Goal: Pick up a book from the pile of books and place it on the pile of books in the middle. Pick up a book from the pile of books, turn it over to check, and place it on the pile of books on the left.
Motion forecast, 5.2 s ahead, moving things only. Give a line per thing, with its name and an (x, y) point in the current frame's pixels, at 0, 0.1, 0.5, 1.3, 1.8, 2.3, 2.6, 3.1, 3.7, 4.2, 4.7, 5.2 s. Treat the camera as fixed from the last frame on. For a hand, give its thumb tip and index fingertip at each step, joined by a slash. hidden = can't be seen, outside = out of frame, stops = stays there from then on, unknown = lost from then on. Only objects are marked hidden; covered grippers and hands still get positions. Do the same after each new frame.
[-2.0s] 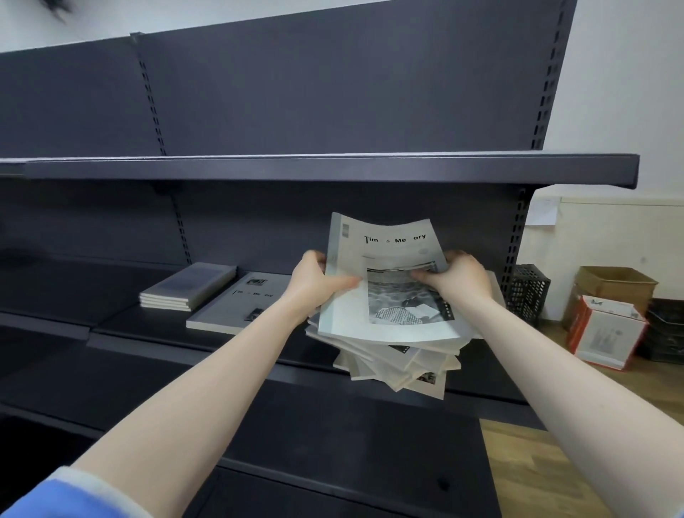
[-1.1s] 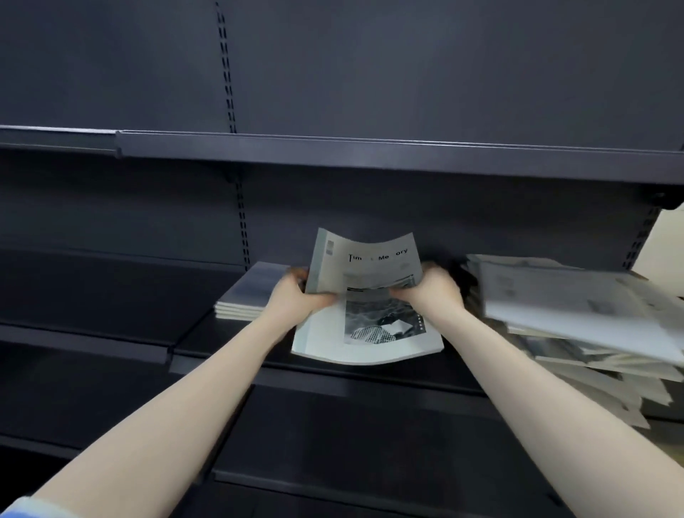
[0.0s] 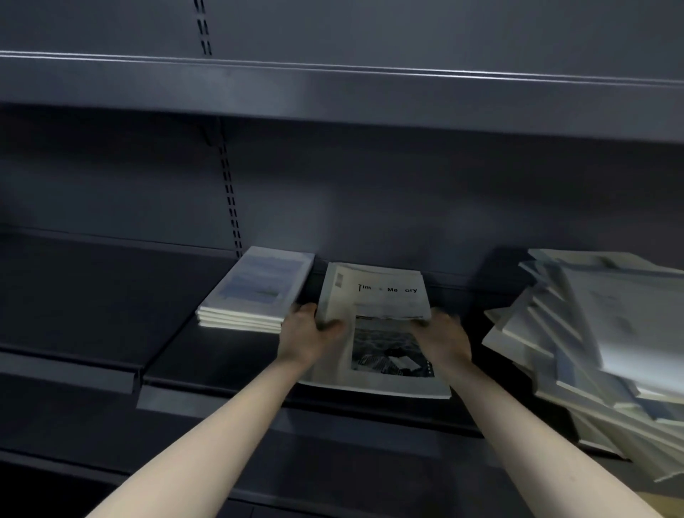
large Time Memory book with big cover photo: (376, 329) (377, 329) (376, 319) (377, 313) (375, 312) (384, 325) stops
small blue fine Day book: (636, 323) (636, 323) (636, 323) (636, 323) (636, 323) (636, 323) (636, 323) (636, 323) (644, 332) (629, 317) (524, 283) (323, 292)
left hand: (342, 322)/(326, 317) (344, 318)/(327, 318) (343, 307)/(325, 310) (342, 304)/(324, 304) (336, 308)/(326, 288) (340, 303)/(327, 258) (356, 301)/(341, 256) (514, 287)/(465, 244) (645, 312)/(547, 300) (647, 305)/(593, 296) (508, 265)/(478, 266) (265, 277)/(249, 277)
right hand: (412, 318)/(419, 323) (412, 317)/(422, 323) (410, 306)/(421, 310) (409, 302)/(420, 309) (414, 307)/(426, 294) (424, 286)/(441, 260) (474, 275)/(489, 251) (643, 286)/(654, 262) outside outside (595, 261)/(615, 244) (361, 280)/(393, 271)

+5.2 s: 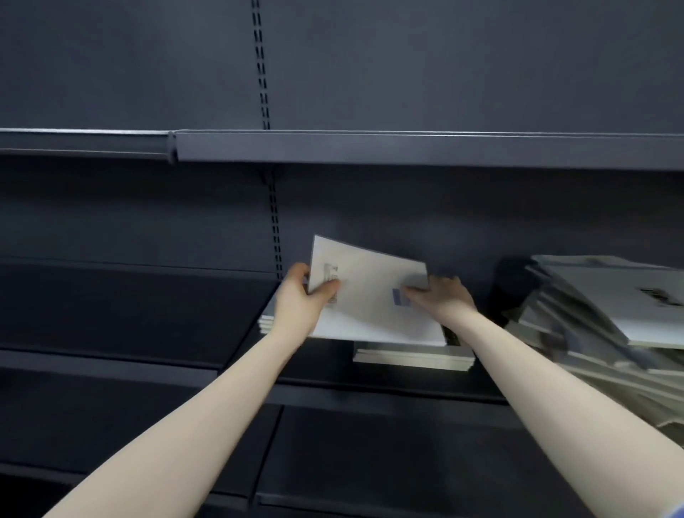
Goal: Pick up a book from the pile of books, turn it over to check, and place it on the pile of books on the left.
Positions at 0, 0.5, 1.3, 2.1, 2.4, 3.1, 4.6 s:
small blue fine Day book: (369, 296) (358, 283) (387, 296) (340, 304) (322, 301) (312, 297) (313, 291)
left hand: (336, 278)/(321, 280) (339, 273)/(325, 270) (372, 329)/(355, 292) (329, 304)/(316, 287) (310, 301)/(298, 291) (296, 289)/(283, 297) (321, 286)/(297, 257)
right hand: (402, 283)/(424, 276) (385, 250)/(381, 279) (411, 285)/(403, 276) (368, 293)/(360, 291) (348, 293)/(350, 296) (343, 289)/(347, 288) (383, 284)/(401, 269)

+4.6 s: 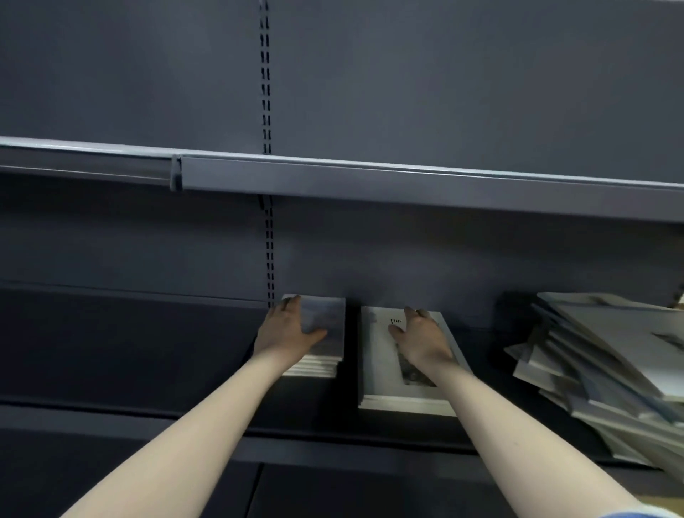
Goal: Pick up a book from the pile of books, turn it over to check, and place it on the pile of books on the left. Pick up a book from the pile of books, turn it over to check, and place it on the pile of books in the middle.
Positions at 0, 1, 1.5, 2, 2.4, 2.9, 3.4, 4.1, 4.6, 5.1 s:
large Time Memory book with blue spine and small photo: (647, 342) (647, 342) (602, 336) (588, 337) (579, 334) (529, 327) (428, 333) (407, 340) (423, 331) (422, 352)
left hand: (325, 323)/(297, 290) (575, 331)/(526, 295) (671, 356)/(589, 316) outside/(606, 340) (665, 350)/(579, 328) (575, 349)/(536, 330) (409, 358)/(386, 340) (380, 359)/(363, 356) (406, 281)/(385, 317) (445, 307)/(434, 334)
right hand: (391, 321)/(407, 305) (652, 340)/(652, 323) outside outside outside outside (577, 363)/(574, 355) (542, 387)/(526, 362) (560, 366)/(560, 347) (556, 385)/(547, 375)

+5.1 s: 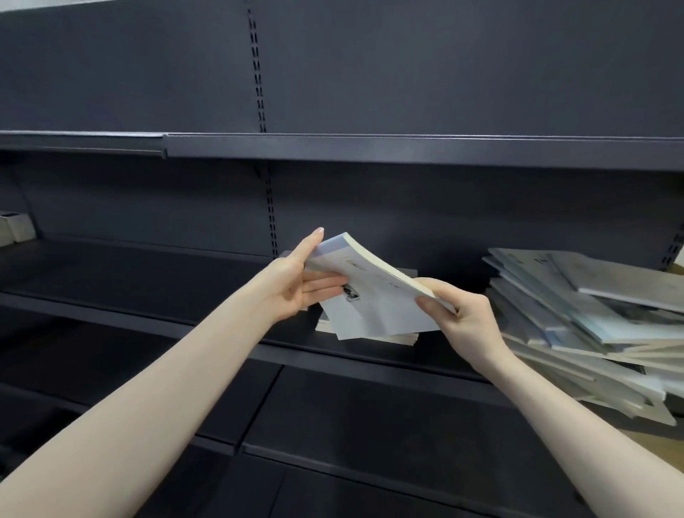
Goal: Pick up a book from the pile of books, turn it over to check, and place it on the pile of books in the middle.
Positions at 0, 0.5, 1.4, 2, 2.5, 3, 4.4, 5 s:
large Time Memory book with blue spine and small photo: (369, 290) (364, 295) (372, 320) (371, 318) (379, 317) (383, 313) (377, 296) (386, 302)
left hand: (329, 233)/(332, 257) (323, 263)/(329, 261) (325, 284)/(325, 285) (326, 313)/(324, 278) (326, 329)/(323, 292) (337, 320)/(333, 291) (336, 292)/(337, 302) (358, 290)/(343, 263)
right hand: (418, 296)/(402, 285) (415, 299)/(411, 293) (400, 330)/(399, 350) (411, 322)/(411, 308) (410, 322)/(418, 295) (410, 319)/(412, 300) (399, 297)/(408, 300) (411, 288)/(429, 268)

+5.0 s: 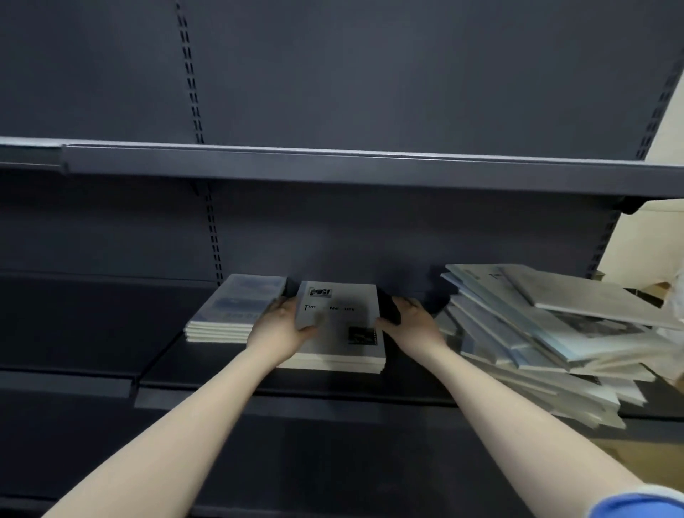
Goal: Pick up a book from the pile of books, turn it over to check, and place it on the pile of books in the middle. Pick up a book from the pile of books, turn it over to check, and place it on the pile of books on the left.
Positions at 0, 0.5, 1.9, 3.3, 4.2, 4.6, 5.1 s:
small blue fine Day book: (588, 296) (588, 296) (582, 289) (309, 310) (289, 273) (287, 284) (289, 301)
left hand: (320, 320)/(301, 290) (369, 305)/(342, 290) (552, 300)/(542, 309) (263, 326)/(256, 307) (249, 298)/(254, 283) (243, 310)/(262, 290) (252, 324)/(261, 296)
right hand: (376, 313)/(392, 290) (470, 292)/(481, 276) (618, 295)/(613, 306) (357, 315)/(354, 295) (321, 260)/(319, 266) (327, 254)/(319, 268) (314, 268)/(307, 281)

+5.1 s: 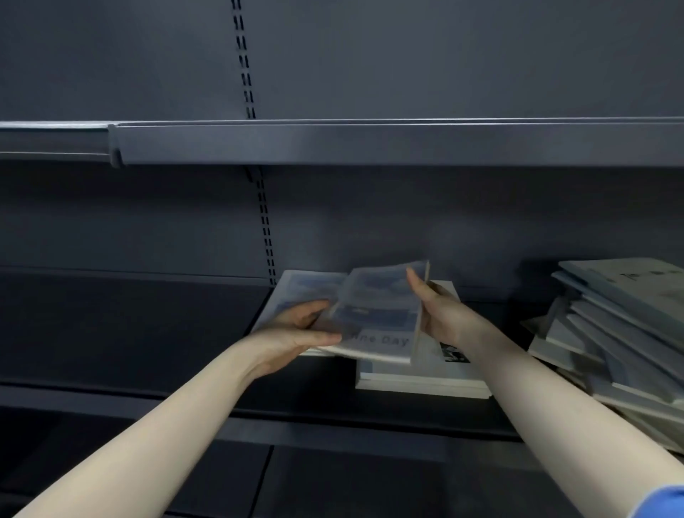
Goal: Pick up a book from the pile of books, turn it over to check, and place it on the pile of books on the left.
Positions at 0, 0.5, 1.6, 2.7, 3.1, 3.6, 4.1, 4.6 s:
small blue fine Day book: (375, 313) (366, 315) (314, 316) (307, 299) stops
left hand: (337, 343)/(338, 304) (341, 346)/(339, 311) (294, 319)/(284, 315) (279, 294)/(280, 288) (278, 295)/(277, 294) (347, 296)/(319, 274) (391, 310)/(355, 279) (461, 330)/(419, 308)
right hand: (402, 270)/(391, 286) (380, 289)/(382, 274) (337, 309)/(345, 313) (345, 293)/(347, 291) (361, 291)/(373, 288) (438, 300)/(450, 279) (500, 306)/(511, 277) (615, 323)/(620, 299)

